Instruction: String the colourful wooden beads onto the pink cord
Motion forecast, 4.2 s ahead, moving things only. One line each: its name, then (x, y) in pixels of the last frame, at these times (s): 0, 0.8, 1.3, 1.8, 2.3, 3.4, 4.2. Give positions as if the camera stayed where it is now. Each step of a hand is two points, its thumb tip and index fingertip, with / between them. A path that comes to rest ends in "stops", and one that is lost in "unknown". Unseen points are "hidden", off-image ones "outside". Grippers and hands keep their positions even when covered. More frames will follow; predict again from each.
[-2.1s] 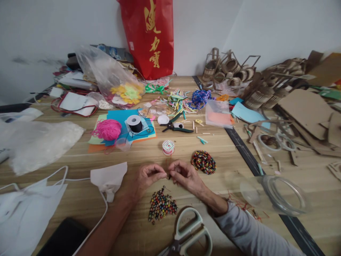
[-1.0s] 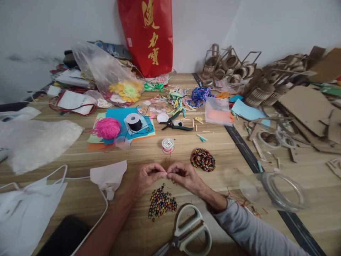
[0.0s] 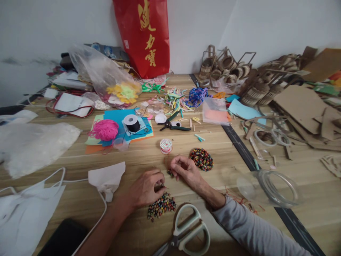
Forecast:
small wooden bead: (163, 186) (162, 177) (162, 172) stops
left hand: (161, 187)/(162, 189) (162, 178)/(163, 180) (162, 174)/(161, 173) (161, 173)/(161, 172) (162, 174)/(162, 173) (162, 177)/(161, 177) (161, 174)/(160, 175)
right hand: (171, 164)/(172, 167) (168, 169)/(170, 171) (166, 175)/(166, 178) (166, 176)/(166, 179) (165, 177)/(166, 179) (165, 177)/(165, 179) (164, 177)/(163, 175)

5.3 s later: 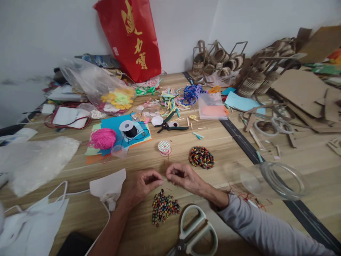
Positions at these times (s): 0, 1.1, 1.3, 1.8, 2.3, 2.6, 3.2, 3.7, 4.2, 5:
small wooden bead: hidden (165, 189) (163, 179) (162, 176) (161, 175) (161, 175) stops
left hand: (163, 181)/(163, 184) (164, 189)/(165, 192) (163, 180)/(163, 182) (161, 178)/(162, 176) (161, 177)/(160, 176) (161, 176)/(162, 175) (162, 179)/(162, 176) (162, 179)/(163, 177) stops

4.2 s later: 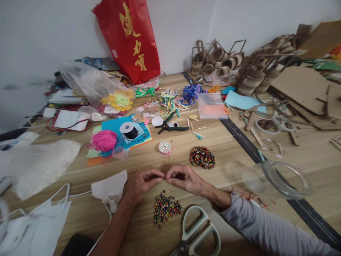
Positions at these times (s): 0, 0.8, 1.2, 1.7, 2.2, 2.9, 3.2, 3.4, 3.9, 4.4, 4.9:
left hand: (163, 180)/(165, 178) (163, 181)/(166, 179) (164, 183)/(163, 179) (164, 183)/(162, 180) (164, 183)/(162, 182) (163, 180)/(160, 181) (164, 179)/(160, 181) (163, 179)/(160, 181) (165, 181)/(161, 183) (166, 182)/(162, 185) (164, 182)/(163, 185)

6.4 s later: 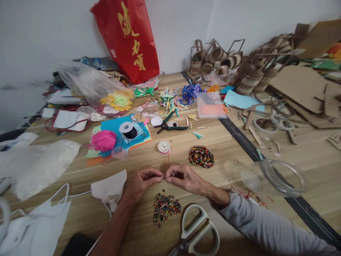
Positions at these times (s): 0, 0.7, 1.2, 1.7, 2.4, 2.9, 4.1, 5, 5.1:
left hand: (161, 180)/(161, 177) (162, 180)/(162, 179) (163, 180)/(162, 179) (163, 181)/(162, 179) (163, 182)/(163, 179) (164, 182)/(163, 180) (162, 179)/(161, 180) (164, 176)/(171, 172) (164, 176)/(173, 172)
right hand: (166, 180)/(168, 183) (165, 181)/(167, 185) (165, 181)/(167, 185) (165, 181)/(167, 185) (165, 182)/(167, 184) (165, 185)/(168, 182) (164, 182)/(166, 180) (169, 175)/(172, 177) (172, 173)/(174, 175)

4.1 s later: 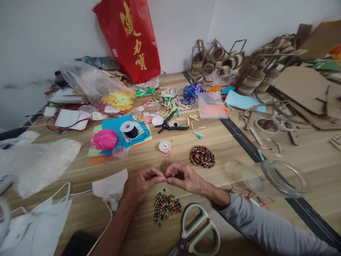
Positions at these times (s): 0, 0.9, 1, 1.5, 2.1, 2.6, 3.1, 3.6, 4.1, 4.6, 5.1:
pink cord with strung beads: (166, 176) (170, 174) (171, 174) (176, 174) (171, 177) (167, 175) (164, 173) (163, 168) (164, 166) (163, 168) (165, 169)
left hand: (163, 179)/(162, 179) (165, 175)/(171, 172) (165, 176)/(173, 172) (169, 181)/(177, 169) (172, 179)/(177, 181) (161, 176)/(170, 171) (160, 170)/(163, 173) (162, 173)/(162, 176) (160, 172)/(159, 175) stops
right hand: (165, 181)/(167, 179) (171, 175)/(173, 176) (173, 173)/(175, 174) (180, 164)/(184, 166) (179, 177)/(179, 178) (179, 169)/(181, 172) (168, 178)/(172, 179) (161, 178)/(165, 179) (163, 177)/(166, 179) (169, 166)/(169, 166) (174, 162)/(174, 161)

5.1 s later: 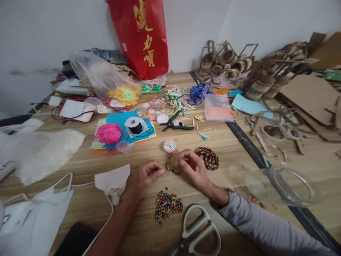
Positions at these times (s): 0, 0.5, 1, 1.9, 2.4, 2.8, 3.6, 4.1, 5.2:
left hand: (165, 171)/(162, 173) (166, 171)/(162, 174) (166, 174)/(164, 176) (166, 176)/(168, 177) (165, 173)/(166, 170) (165, 173)/(166, 171) (159, 189)/(164, 184) (118, 192)/(111, 196) (159, 183)/(159, 184)
right hand: (179, 160)/(179, 160) (168, 173)/(168, 174) (171, 171)/(170, 173) (172, 168)/(172, 170) (171, 172)/(171, 175) stops

